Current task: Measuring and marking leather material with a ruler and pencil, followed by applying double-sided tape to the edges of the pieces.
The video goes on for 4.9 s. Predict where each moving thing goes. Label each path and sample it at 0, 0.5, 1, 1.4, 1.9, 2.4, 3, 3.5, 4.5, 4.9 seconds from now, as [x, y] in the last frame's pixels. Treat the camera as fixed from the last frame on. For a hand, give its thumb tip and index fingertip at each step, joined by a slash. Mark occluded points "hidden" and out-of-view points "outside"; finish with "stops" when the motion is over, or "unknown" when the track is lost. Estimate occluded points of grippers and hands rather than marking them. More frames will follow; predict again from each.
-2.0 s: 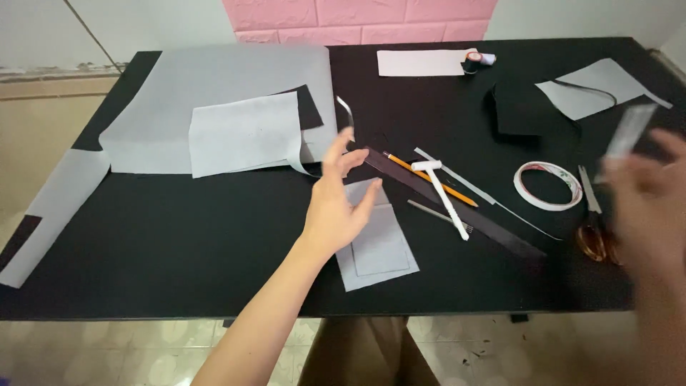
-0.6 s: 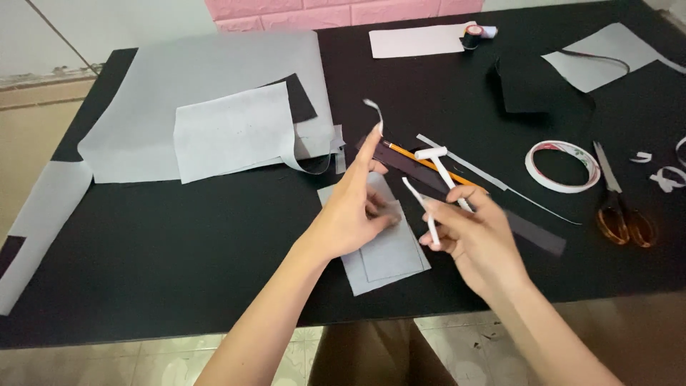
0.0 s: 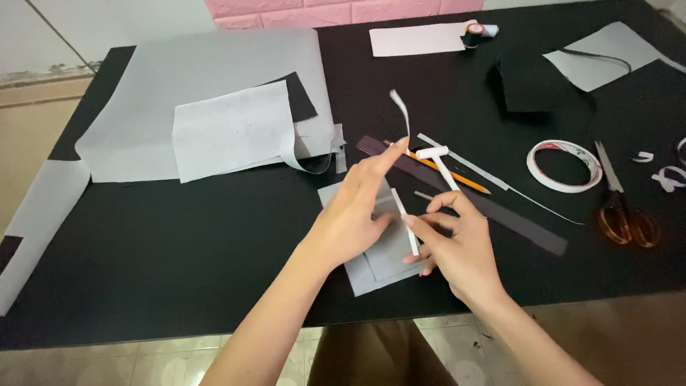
white double-sided tape strip: [405, 221] [409, 218] [408, 227] [414, 208] [406, 205] [403, 202] [398, 228] stops
white double-sided tape strip: [402, 109] [377, 100] [341, 107] [374, 113] [333, 92] [333, 94] [371, 125] [379, 146] stops
left hand: [386, 221]/[404, 142] [390, 217]/[380, 118] [394, 195]/[341, 110] [393, 191]/[360, 124] [375, 177]/[321, 101] [372, 170]/[319, 99] [388, 195]/[367, 128] [392, 196]/[379, 145] [396, 202]/[378, 144] [394, 202]/[377, 144]
right hand: [406, 217]/[424, 212] [413, 217]/[429, 211] [411, 228]/[426, 224] [440, 213]/[437, 191] [448, 225]/[444, 230] [431, 229]/[440, 238] [417, 260]/[410, 265] [423, 260]/[417, 259] [418, 265]/[415, 262] [417, 266]/[414, 264]

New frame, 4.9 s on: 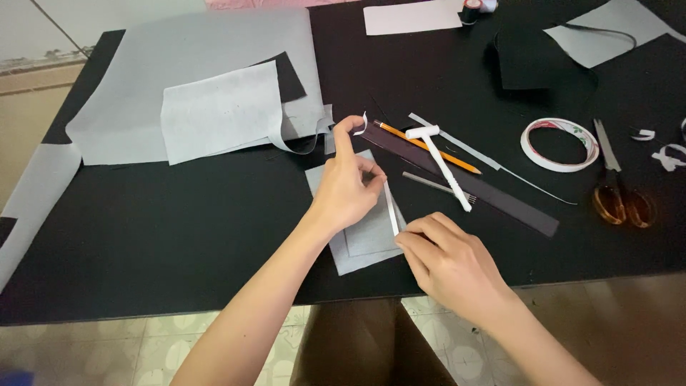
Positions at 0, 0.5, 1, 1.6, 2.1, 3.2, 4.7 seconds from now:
left hand: [383, 182]/[364, 122] [383, 183]/[363, 126] [383, 184]/[364, 126] [382, 184]/[365, 127] [382, 183]/[366, 128] [385, 179]/[361, 133] [389, 210]/[378, 127]
right hand: [404, 246]/[402, 244] [407, 244]/[400, 245] [410, 243]/[399, 239] [407, 243]/[398, 242] [410, 241]/[400, 240] [402, 274]/[404, 242] [400, 207]/[408, 159]

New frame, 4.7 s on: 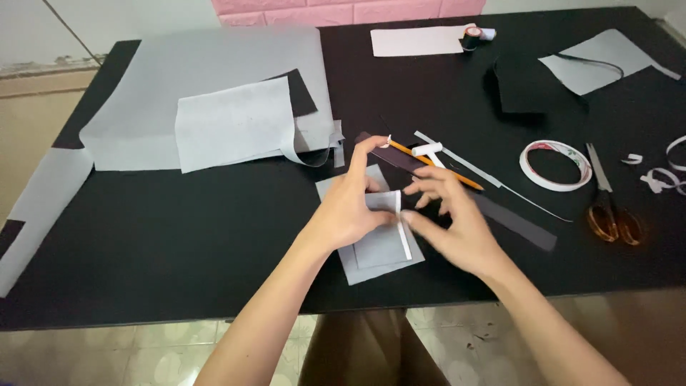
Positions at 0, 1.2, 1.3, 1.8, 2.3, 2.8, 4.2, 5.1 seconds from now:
small grey leather rectangle: [381, 231] [375, 260] [369, 251] [389, 201] [423, 186] [457, 168] stops
white double-sided tape strip: [403, 227] [383, 282] [377, 269] [397, 225] [400, 189] [433, 159] [435, 164] [430, 166]
white double-sided tape strip: [387, 143] [414, 136] [405, 126] [348, 102] [348, 88] [371, 113] [386, 117] [387, 130]
left hand: [397, 222]/[388, 143] [422, 236]/[398, 113] [425, 247]/[407, 117] [385, 193]/[345, 103] [398, 179]/[355, 112] [410, 206]/[372, 132] [410, 206]/[385, 132] [407, 203]/[380, 134]
right hand: [407, 220]/[416, 175] [417, 226]/[404, 235] [406, 232]/[396, 236] [434, 199]/[419, 195] [430, 199]/[425, 192] [436, 193]/[454, 165] [442, 196]/[453, 169] [434, 198]/[441, 164]

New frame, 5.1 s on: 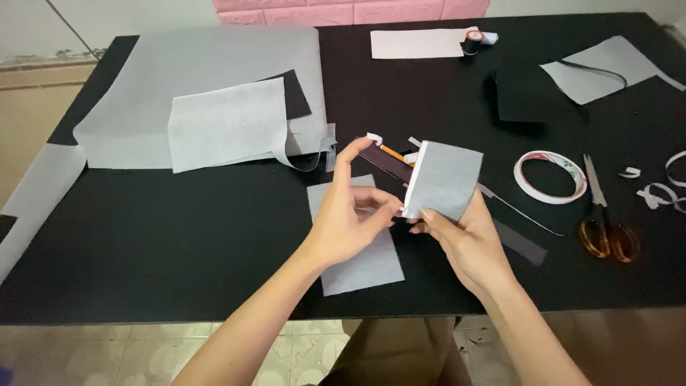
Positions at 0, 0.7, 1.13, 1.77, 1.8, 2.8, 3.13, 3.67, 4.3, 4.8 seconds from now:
small grey leather rectangle: [444, 182] [440, 185] [411, 201] [383, 241] [382, 244] stops
white double-sided tape strip: [414, 178] [410, 181] [372, 190] [324, 132] [333, 147] [668, 202] [664, 206] hidden hidden hidden
white double-sided tape strip: [375, 138] [377, 145] [341, 139] [283, 126] [285, 124] [371, 175] [369, 196] [367, 223] [371, 198] [372, 182]
left hand: [393, 212]/[368, 142] [397, 214]/[370, 150] [353, 173]/[336, 143] [302, 151]/[279, 128] [306, 152]/[282, 128] [347, 160]/[363, 164] [340, 159]/[366, 173] [375, 181]/[382, 200] [357, 167]/[371, 175] [342, 211]/[348, 209]
right hand: [421, 208]/[431, 173] [421, 213]/[430, 175] [409, 231]/[411, 194] [413, 256]/[399, 205] [415, 255]/[400, 203] [640, 192]/[678, 174] [499, 163]/[495, 155] [384, 195]/[381, 179] [397, 168]/[388, 167] [405, 158]/[395, 161]

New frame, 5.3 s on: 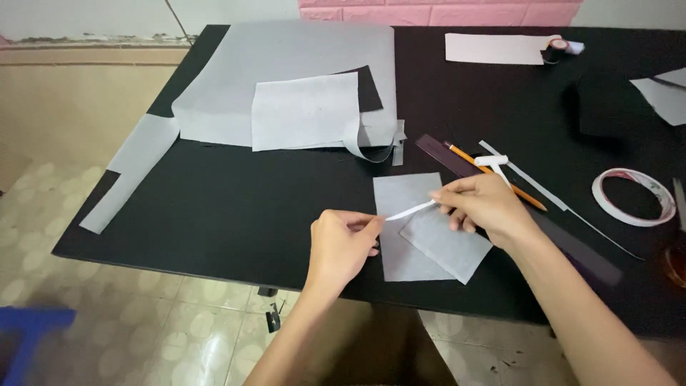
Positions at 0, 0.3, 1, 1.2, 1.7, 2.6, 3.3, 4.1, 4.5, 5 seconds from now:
white double-sided tape strip: [411, 210] [409, 215] [420, 179] [417, 178] [420, 176] [412, 224] stops
left hand: [380, 224]/[380, 217] [379, 232]/[381, 226] [389, 195]/[385, 187] [389, 189]/[381, 179] [385, 188]/[377, 175] [388, 246]/[380, 223] [386, 245]/[367, 227] stops
right hand: [438, 200]/[437, 196] [437, 202]/[435, 200] [461, 170]/[457, 170] [461, 170]/[457, 171] [463, 163]/[457, 165] [436, 201]/[433, 200] [433, 201]/[434, 198] stops

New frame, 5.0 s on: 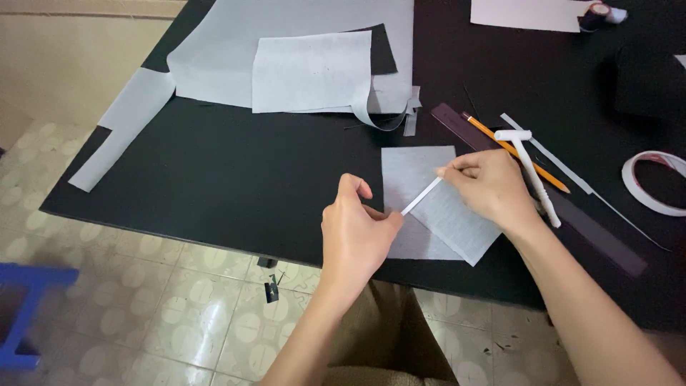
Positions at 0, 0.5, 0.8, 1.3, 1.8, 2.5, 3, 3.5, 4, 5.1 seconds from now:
small grey leather rectangle: [456, 221] [456, 221] [456, 221] [456, 221] [456, 221] [456, 221] [456, 221] [456, 224] [458, 227] [507, 186]
white double-sided tape strip: [422, 195] [422, 195] [422, 195] [417, 200] [415, 202] [418, 200] [423, 196] [418, 197] [423, 196] [485, 134]
amber-handled scissors: hidden hidden hidden hidden hidden outside outside outside outside [530, 95]
left hand: [391, 218]/[374, 197] [390, 216]/[373, 197] [391, 219]/[373, 199] [391, 218]/[373, 201] [392, 218]/[375, 201] [391, 217]/[372, 199] [393, 212]/[372, 204] [381, 206]/[372, 192] [401, 212]/[411, 183] [499, 112]/[480, 109]
right hand: [446, 171]/[445, 170] [447, 176]/[443, 175] [470, 154]/[466, 147] [452, 204]/[429, 189] [458, 215]/[423, 191] [461, 223]/[414, 211] [530, 181]/[510, 153] outside outside [482, 139]/[498, 97]

